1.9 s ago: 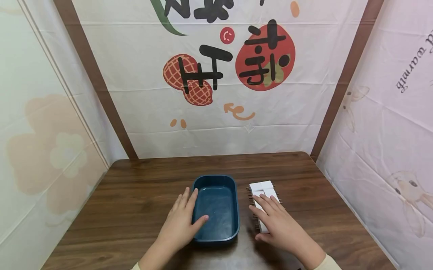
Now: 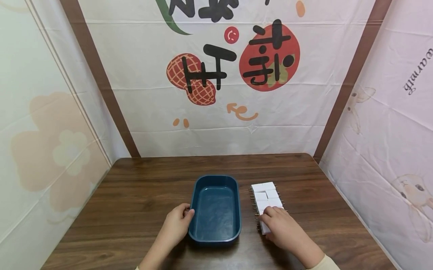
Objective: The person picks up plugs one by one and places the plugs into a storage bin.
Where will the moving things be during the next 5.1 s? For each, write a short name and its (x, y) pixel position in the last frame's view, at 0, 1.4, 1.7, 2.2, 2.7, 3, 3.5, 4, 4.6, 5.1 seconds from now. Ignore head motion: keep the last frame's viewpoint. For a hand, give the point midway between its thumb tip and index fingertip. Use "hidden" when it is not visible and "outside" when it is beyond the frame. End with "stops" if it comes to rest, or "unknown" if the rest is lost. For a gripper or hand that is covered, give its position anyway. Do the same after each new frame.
white plug: (266, 229) (265, 230) (264, 230) (265, 230) (266, 225) (264, 222) (257, 219) (250, 218) (238, 217) (230, 218)
right hand: (254, 227) (256, 228) (256, 229) (256, 229) (257, 225) (254, 223) (247, 219) (241, 217) (229, 217) (221, 218)

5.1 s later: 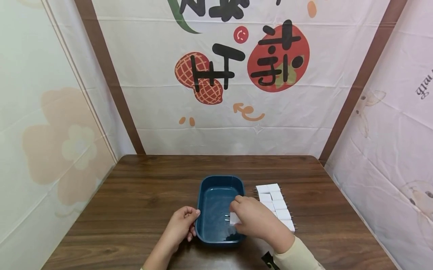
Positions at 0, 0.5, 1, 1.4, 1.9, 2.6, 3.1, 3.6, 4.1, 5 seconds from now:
white plug: (235, 218) (228, 220) (222, 223) (218, 224) (214, 228) (211, 230) stops
right hand: (225, 218) (217, 220) (210, 222) (207, 224) (204, 228) (201, 230) (199, 230) (199, 230) (199, 231) (201, 228)

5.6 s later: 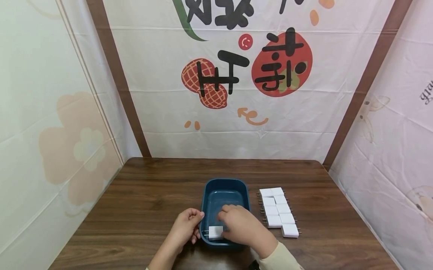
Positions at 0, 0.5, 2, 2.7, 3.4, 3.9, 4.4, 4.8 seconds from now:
right hand: (211, 227) (216, 225) (243, 215) (258, 216) (262, 220) stops

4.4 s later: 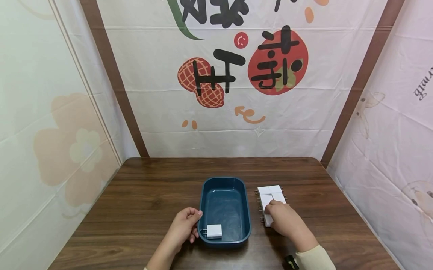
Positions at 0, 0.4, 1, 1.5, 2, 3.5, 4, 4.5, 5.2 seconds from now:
white plug: (269, 220) (268, 220) (268, 220) (267, 219) (265, 214) (249, 206) (240, 207) (232, 209) (222, 212)
right hand: (261, 219) (261, 220) (260, 220) (259, 220) (257, 215) (240, 206) (231, 207) (222, 208) (213, 211)

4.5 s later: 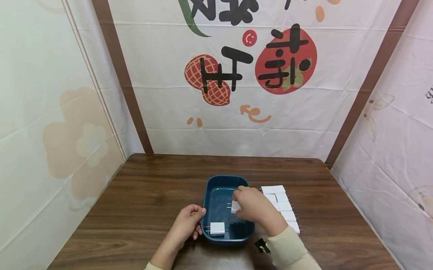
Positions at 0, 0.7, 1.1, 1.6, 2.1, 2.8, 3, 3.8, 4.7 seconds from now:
white plug: (236, 207) (227, 209) (223, 211) (221, 213) (219, 215) (217, 215) stops
right hand: (226, 206) (217, 209) (213, 210) (211, 212) (209, 214) (207, 214) (207, 215) stops

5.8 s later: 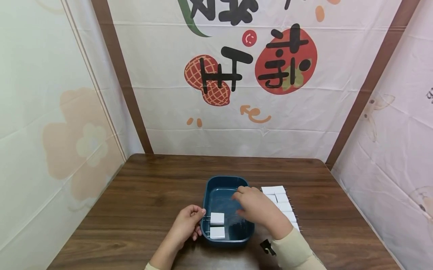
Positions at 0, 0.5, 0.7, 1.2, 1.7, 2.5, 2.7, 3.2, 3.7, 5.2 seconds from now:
white plug: (271, 208) (271, 208) (271, 208) (271, 208) (270, 209) (269, 210) (269, 210) (268, 209) (263, 203) (236, 197)
right hand: (225, 206) (245, 200) (252, 202) (258, 209) (261, 209) (260, 210) (260, 210) (260, 209) (255, 203) (226, 196)

